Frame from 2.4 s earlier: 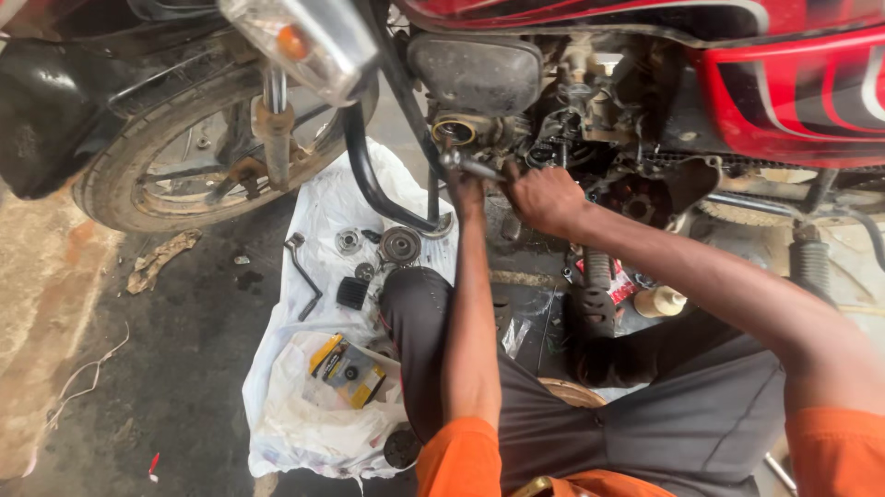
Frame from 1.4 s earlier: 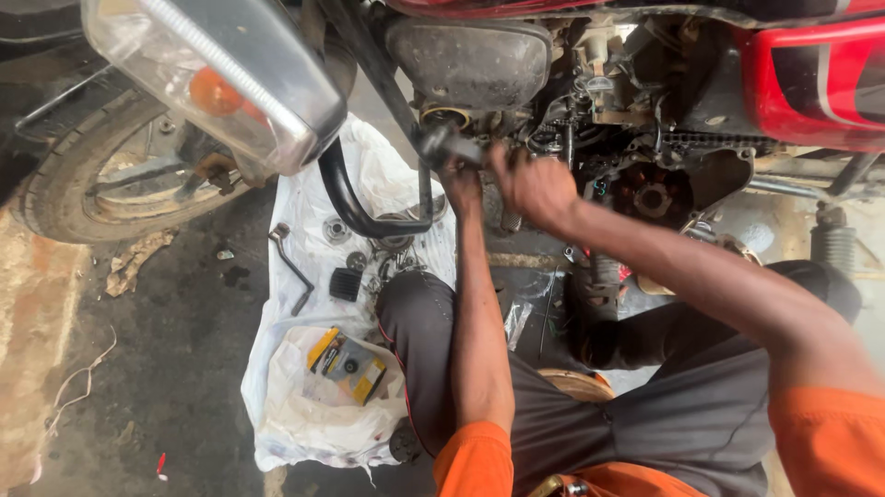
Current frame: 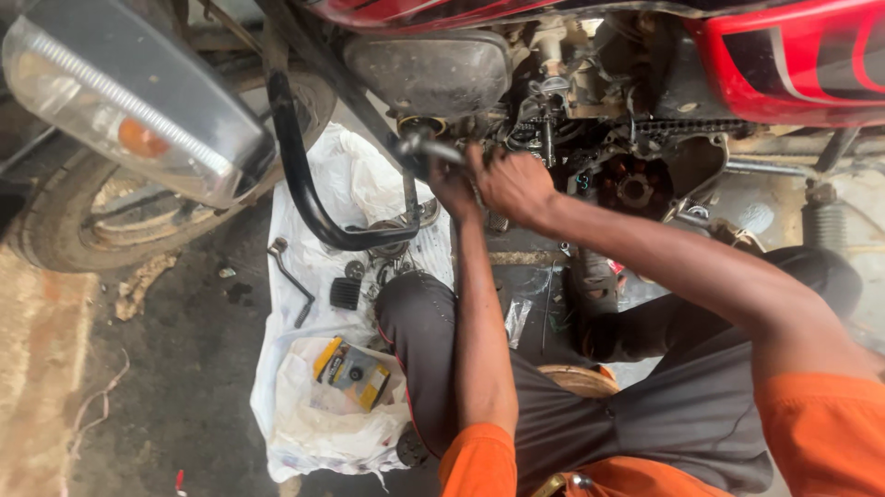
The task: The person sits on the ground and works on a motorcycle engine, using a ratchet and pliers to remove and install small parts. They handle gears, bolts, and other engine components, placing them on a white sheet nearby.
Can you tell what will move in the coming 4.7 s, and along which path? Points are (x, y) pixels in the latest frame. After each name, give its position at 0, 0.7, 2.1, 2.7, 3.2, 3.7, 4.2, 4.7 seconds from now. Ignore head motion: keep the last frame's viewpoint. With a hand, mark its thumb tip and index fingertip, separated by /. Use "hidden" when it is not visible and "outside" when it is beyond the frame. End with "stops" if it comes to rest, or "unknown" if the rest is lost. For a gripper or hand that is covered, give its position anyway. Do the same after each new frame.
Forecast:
metal ratchet wrench: (440, 150) (444, 153) (549, 330) (553, 304) (547, 308) hidden hidden hidden
left hand: (441, 147)/(429, 126) (445, 148)/(434, 139) (463, 170)/(441, 133) (469, 142)/(452, 106) (461, 233)/(464, 202) (382, 346)/(378, 337) (399, 310)/(399, 305) (384, 323)/(383, 303)
right hand: (485, 168)/(486, 154) (491, 167)/(493, 160) (573, 346)/(580, 333) (564, 316)/(564, 304) (565, 330)/(555, 311) (585, 332)/(586, 320) (597, 335)/(597, 324) (601, 338)/(604, 328)

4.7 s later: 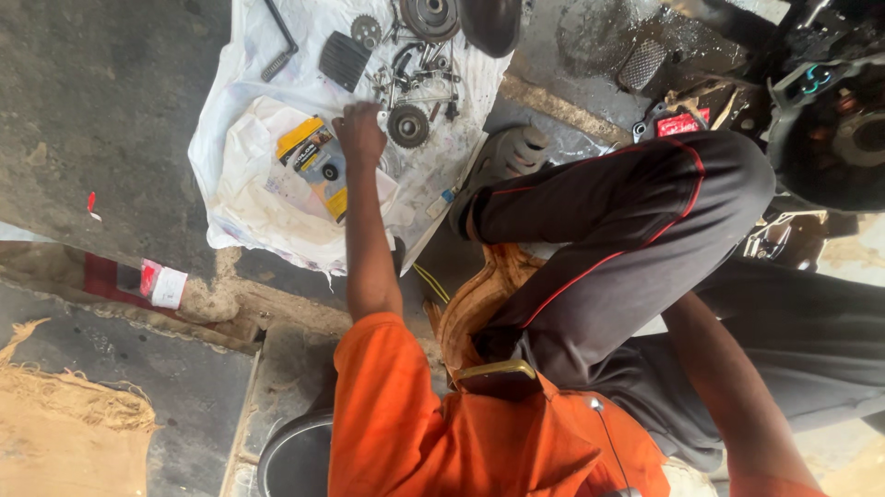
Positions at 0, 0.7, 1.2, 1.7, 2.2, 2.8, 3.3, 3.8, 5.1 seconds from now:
left hand: (374, 116)/(380, 89) (415, 138)/(422, 119) (347, 142)/(343, 115) (356, 139)/(358, 117) (404, 123)/(396, 74) (362, 112)/(358, 61) (426, 86)/(414, 65) (414, 73)/(415, 64) (725, 189)/(724, 165)
right hand: (599, 242)/(606, 231) (602, 241)/(609, 232) (605, 249)/(612, 241) (608, 252)/(615, 244) (604, 247)/(612, 240) (604, 247)/(611, 241) (604, 242)/(613, 238) (599, 239)/(608, 235) (725, 170)/(734, 142)

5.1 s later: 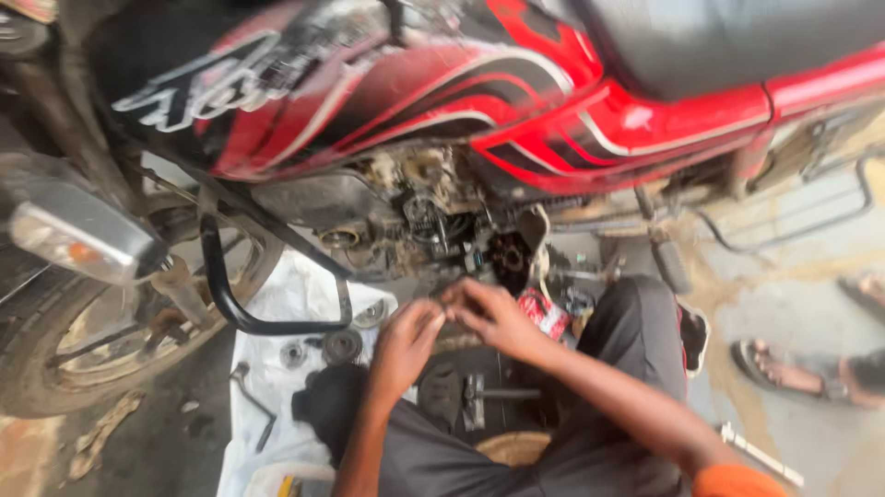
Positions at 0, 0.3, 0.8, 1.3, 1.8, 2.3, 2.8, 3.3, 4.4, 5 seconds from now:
small metal bolt: (444, 309) (458, 312) (453, 319) (448, 322) (455, 304) (457, 306) (449, 302) (455, 303) (441, 293) (457, 296)
left hand: (440, 317)/(436, 310) (454, 311)/(457, 310) (462, 323)/(462, 287) (455, 324)/(431, 269) (460, 312)/(441, 271) (461, 314)/(461, 300) (454, 311)/(453, 293) (452, 312)/(441, 274) (443, 302)/(432, 273) (450, 298)/(453, 293)
right hand: (456, 310)/(451, 299) (468, 310)/(464, 305) (473, 296)/(471, 291) (458, 317)/(453, 310) (473, 287)/(469, 280) (479, 291)/(472, 283) (469, 303)/(464, 292) (469, 306)/(463, 297) (456, 292)/(449, 282) (465, 295)/(464, 285)

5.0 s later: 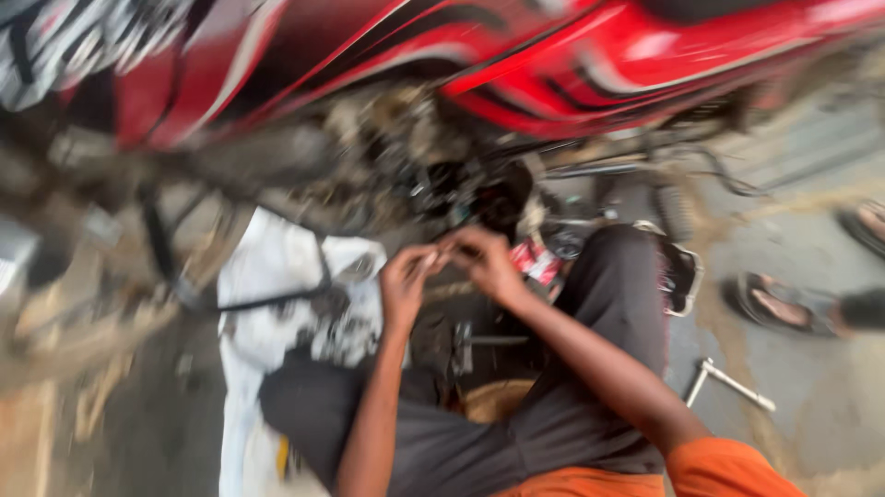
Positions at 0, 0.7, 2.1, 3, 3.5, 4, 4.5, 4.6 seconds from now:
small metal bolt: (438, 255) (354, 212) hidden hidden hidden hidden hidden hidden
left hand: (432, 258)/(434, 252) (356, 207)/(354, 215) (344, 218)/(343, 198) (344, 211)/(353, 208) (342, 211)/(349, 210) (338, 216)/(347, 219) (338, 203)/(348, 210) (337, 200)/(346, 211)
right hand: (447, 255)/(446, 244) (396, 213)/(390, 203) (369, 202)/(368, 190) (367, 197)/(366, 188) (368, 206)/(366, 193) (379, 220)/(378, 207) (393, 222)/(392, 209) (385, 213)/(384, 201)

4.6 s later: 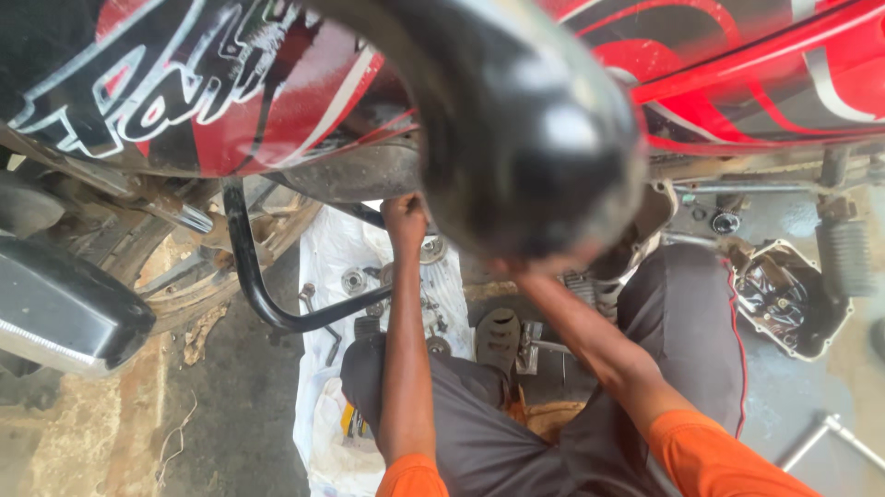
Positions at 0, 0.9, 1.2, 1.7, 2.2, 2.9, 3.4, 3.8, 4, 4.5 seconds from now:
left hand: (419, 190)/(428, 203) (420, 188)/(431, 188) (417, 189)/(426, 178) (413, 201)/(415, 185) (386, 212)/(395, 198) (385, 214)/(392, 197) (390, 220)/(389, 198) (392, 226)/(394, 201) (386, 222)/(392, 203) (382, 221)/(391, 202)
right hand: (468, 210)/(470, 198) (450, 187)/(460, 184) (447, 179)/(445, 181) (452, 175)/(449, 189) (458, 166)/(449, 188) (456, 180)/(442, 178) stops

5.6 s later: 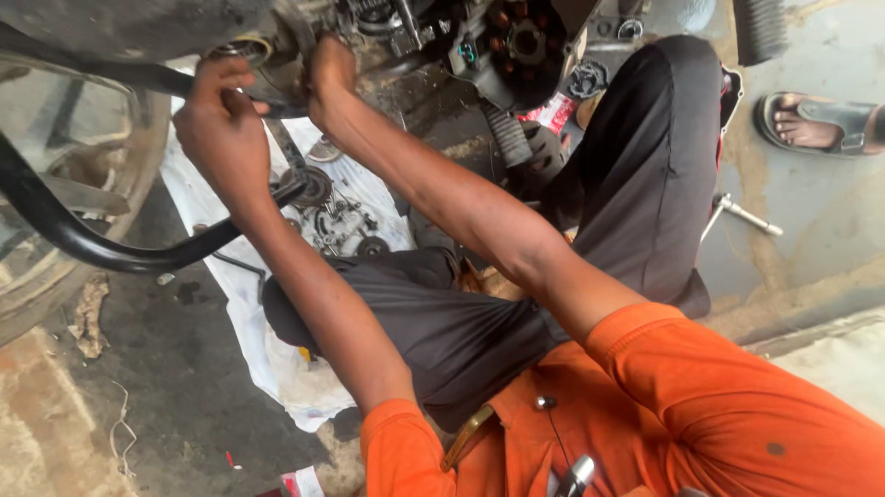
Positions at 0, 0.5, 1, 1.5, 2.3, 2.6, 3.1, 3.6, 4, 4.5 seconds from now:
metal ratchet wrench: hidden hidden (489, 212) (480, 214) (468, 216) (466, 214) (465, 198) (474, 192) (473, 196) (483, 212)
left hand: (229, 94)/(242, 67) (228, 87)/(242, 60) (241, 67)/(234, 52) (225, 78)/(213, 59) (234, 66)/(220, 48) (264, 54)/(253, 43) outside outside (331, 6)/outside (424, 113)/(438, 87)
right hand: (334, 31)/(320, 38) (326, 30)/(311, 37) (380, 151)/(381, 166) (470, 225)/(450, 220) (473, 227)/(457, 222) (466, 224)/(461, 216) (466, 230)/(450, 220) (476, 223)/(460, 208) (477, 223)/(460, 207) (503, 206)/(481, 198)

